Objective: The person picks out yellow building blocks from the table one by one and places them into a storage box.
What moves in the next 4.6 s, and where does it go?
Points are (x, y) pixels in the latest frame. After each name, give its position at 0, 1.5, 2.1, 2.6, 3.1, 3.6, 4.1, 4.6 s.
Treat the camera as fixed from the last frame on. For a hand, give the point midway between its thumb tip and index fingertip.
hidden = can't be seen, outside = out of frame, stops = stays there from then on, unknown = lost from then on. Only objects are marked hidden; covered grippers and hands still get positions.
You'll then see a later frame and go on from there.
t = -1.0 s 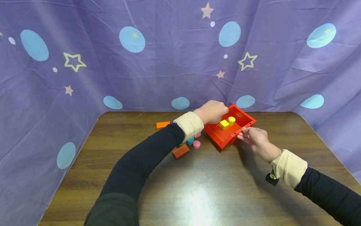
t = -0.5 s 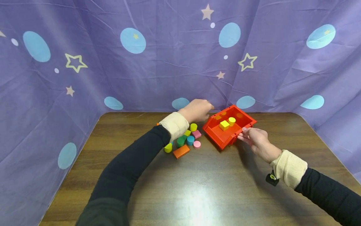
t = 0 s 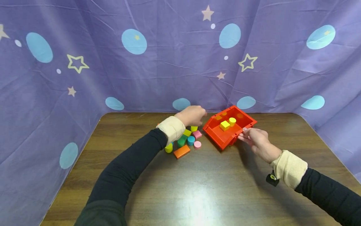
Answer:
yellow cylinder block: (194, 128) hidden hidden hidden hidden hidden (201, 123) (209, 119)
left hand: (197, 122) (191, 128) (191, 126) (192, 126) (192, 127) (191, 124) (197, 123) (206, 120)

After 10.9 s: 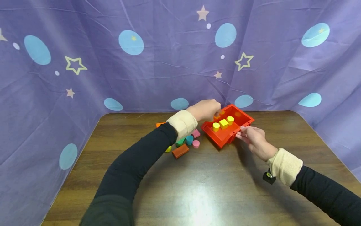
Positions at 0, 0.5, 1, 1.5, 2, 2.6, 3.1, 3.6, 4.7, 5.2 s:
yellow square block: hidden (186, 132) (186, 132) (186, 132) (186, 132) (186, 132) (185, 134) (185, 133) (189, 128) (197, 126)
left hand: (208, 117) (195, 118) (187, 122) (184, 126) (184, 129) (185, 131) (184, 132) (185, 131) (189, 126) (196, 123)

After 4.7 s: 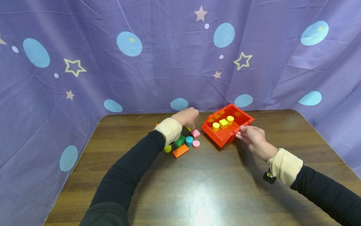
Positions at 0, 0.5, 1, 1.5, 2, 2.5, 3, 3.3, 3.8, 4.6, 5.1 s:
yellow square block: (189, 129) (196, 126) (208, 125) (220, 126) (226, 130) (225, 129) hidden hidden hidden hidden (225, 132)
left hand: (189, 127) (196, 123) (206, 122) (217, 125) (222, 129) (223, 128) (226, 126) (228, 128) (227, 131) (226, 130) (221, 128)

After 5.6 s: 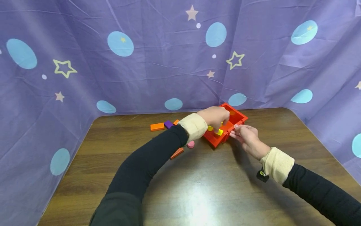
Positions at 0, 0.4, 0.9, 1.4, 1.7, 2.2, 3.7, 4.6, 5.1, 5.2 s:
left hand: (216, 128) (211, 124) (200, 121) (179, 125) (169, 130) (160, 144) (160, 152) stops

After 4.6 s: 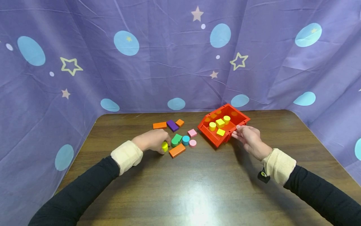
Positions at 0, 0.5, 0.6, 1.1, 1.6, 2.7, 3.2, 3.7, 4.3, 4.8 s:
yellow cylinder block: (165, 146) (165, 146) (164, 146) (163, 140) (169, 131) (208, 115) (223, 114) (230, 117) (232, 120) (233, 122)
left hand: (162, 151) (162, 150) (161, 149) (159, 143) (164, 133) (205, 118) (220, 117) (226, 118) (229, 121) (226, 123)

